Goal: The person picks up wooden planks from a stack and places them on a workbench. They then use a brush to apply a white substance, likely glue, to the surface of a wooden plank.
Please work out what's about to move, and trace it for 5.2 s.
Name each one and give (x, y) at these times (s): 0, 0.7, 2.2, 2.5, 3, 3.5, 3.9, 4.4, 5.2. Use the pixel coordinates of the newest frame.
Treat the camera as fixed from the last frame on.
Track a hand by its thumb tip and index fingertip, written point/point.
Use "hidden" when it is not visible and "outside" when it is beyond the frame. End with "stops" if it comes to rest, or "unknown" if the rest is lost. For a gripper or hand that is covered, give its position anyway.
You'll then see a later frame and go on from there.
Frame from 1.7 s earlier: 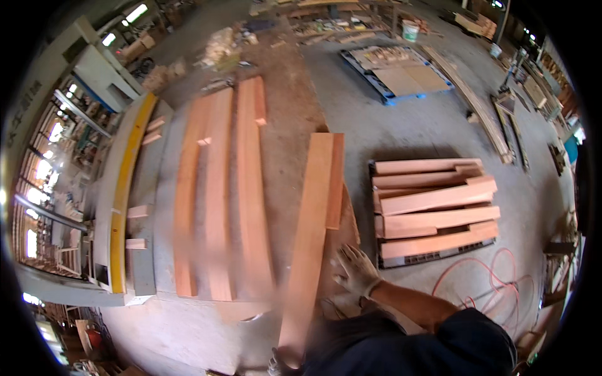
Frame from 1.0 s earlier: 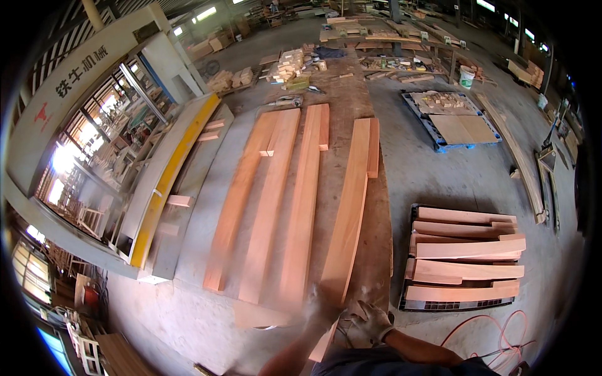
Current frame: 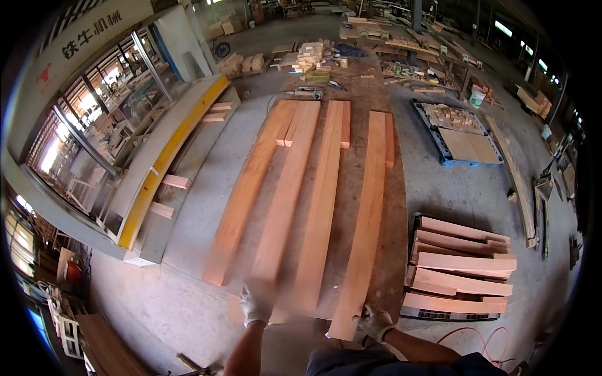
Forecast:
long wooden plank with a short side block: (371, 212) (372, 210) (378, 235) (428, 253) (486, 296) (485, 286) (474, 280) (465, 278) (465, 278)
long wooden plank with a short side block: (455, 305) (455, 305) (455, 305) (455, 305) (455, 305) (455, 305) (455, 305) (450, 307) (445, 334)
left hand: (277, 297)/(246, 281) (309, 304)/(293, 279) (308, 350)/(308, 316) (322, 345)/(334, 316) (417, 332)/(434, 304) (443, 300)/(458, 279) (429, 283)/(439, 266) (402, 314)/(411, 293) (403, 360)/(394, 342)
right hand: (354, 319)/(363, 312) (350, 313)/(356, 312) (332, 270)/(328, 269) (374, 284)/(369, 278) (453, 305)/(447, 302) (462, 290)/(456, 288) (435, 318)/(427, 323) (439, 312)/(434, 317) (446, 340)/(434, 342)

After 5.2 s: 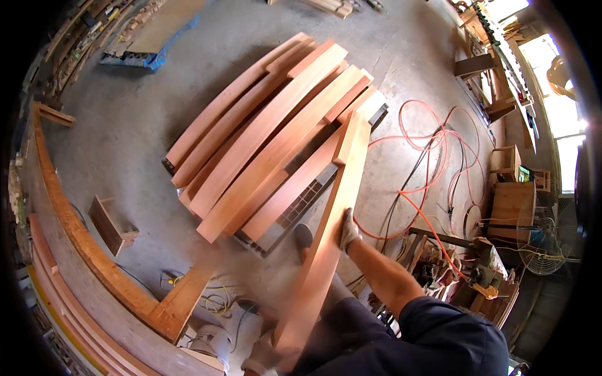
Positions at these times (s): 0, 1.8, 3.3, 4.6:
long wooden plank with a short side block: (329, 235) (120, 303) (86, 303) (85, 284)
left hand: (298, 349)/(274, 329) outside (191, 349)/(161, 356) (198, 343)/(167, 348)
right hand: (347, 214)/(340, 222) (155, 322)/(157, 339) (265, 341)/(263, 333) (284, 319)/(290, 306)

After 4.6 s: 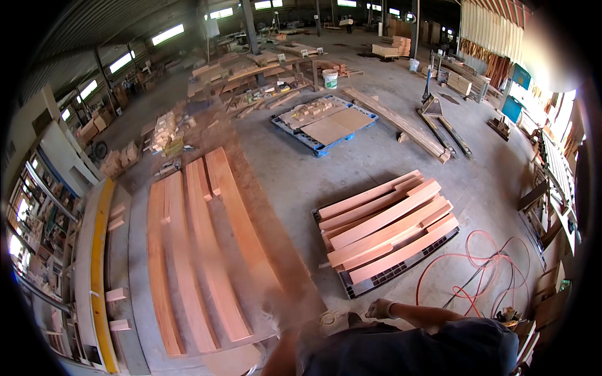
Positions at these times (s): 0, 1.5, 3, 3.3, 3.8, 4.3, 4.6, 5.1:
left hand: (294, 306)/(261, 299) outside outside outside outside outside outside (251, 374)/(249, 370)
right hand: (364, 317)/(369, 314) (330, 341)/(331, 335) (180, 337)/(182, 316) (183, 338)/(183, 319) (195, 369)/(200, 359) outside outside outside

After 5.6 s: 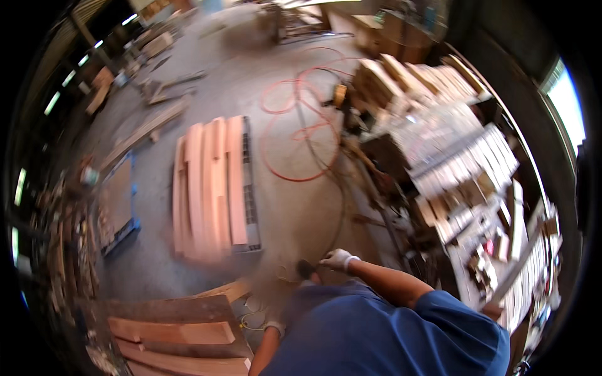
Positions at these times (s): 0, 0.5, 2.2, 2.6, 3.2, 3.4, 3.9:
left hand: (283, 310)/(281, 310) (267, 251)/(267, 249) (229, 122)/(232, 127) (226, 120)/(228, 124) (193, 99)/(193, 101) (200, 99)/(201, 102) (189, 87)/(191, 88)
right hand: (319, 264)/(324, 262) (284, 182)/(286, 187) (271, 58)/(273, 60) (245, 59)/(247, 60) (237, 55)/(241, 55) (230, 54)/(233, 53) (165, 63)/(166, 64)

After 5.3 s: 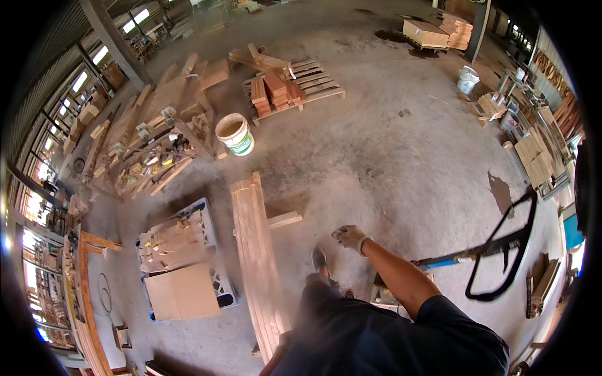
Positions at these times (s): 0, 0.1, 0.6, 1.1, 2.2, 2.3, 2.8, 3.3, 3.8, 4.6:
left hand: (295, 335)/(296, 334) (295, 322)/(296, 321) (263, 212)/(262, 213) (284, 191)/(286, 192) (261, 116)/(262, 119) (261, 114)/(262, 117) (277, 111)/(279, 116) (309, 137)/(312, 141) (300, 122)/(303, 127) (303, 126)/(305, 128)
right hand: (336, 241)/(336, 239) (340, 232)/(341, 232) (382, 219)/(385, 230) (368, 139)/(368, 141) (300, 95)/(305, 100) (297, 95)/(301, 98) (298, 102)/(303, 103) (279, 102)/(283, 107) (278, 101)/(286, 104) (268, 102)/(275, 109)

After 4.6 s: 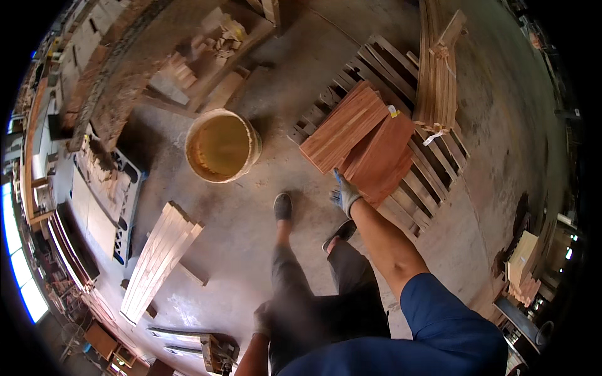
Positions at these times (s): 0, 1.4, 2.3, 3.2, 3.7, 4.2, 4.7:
stack of short striped wooden boards: (344, 128) (319, 223) outside outside outside (133, 375) (123, 369)
short reddish wooden board: hidden hidden outside (132, 360) (140, 324) (125, 327) (112, 330)
left hand: (272, 305)/(273, 302) (277, 316)/(272, 311) outside outside outside (136, 373)/(133, 371) (130, 367)/(127, 369)
right hand: (334, 169)/(332, 178) (339, 243)/(345, 241) outside (133, 363)/(130, 353) (144, 331)/(141, 322) (136, 327)/(133, 318) (113, 333)/(112, 328)

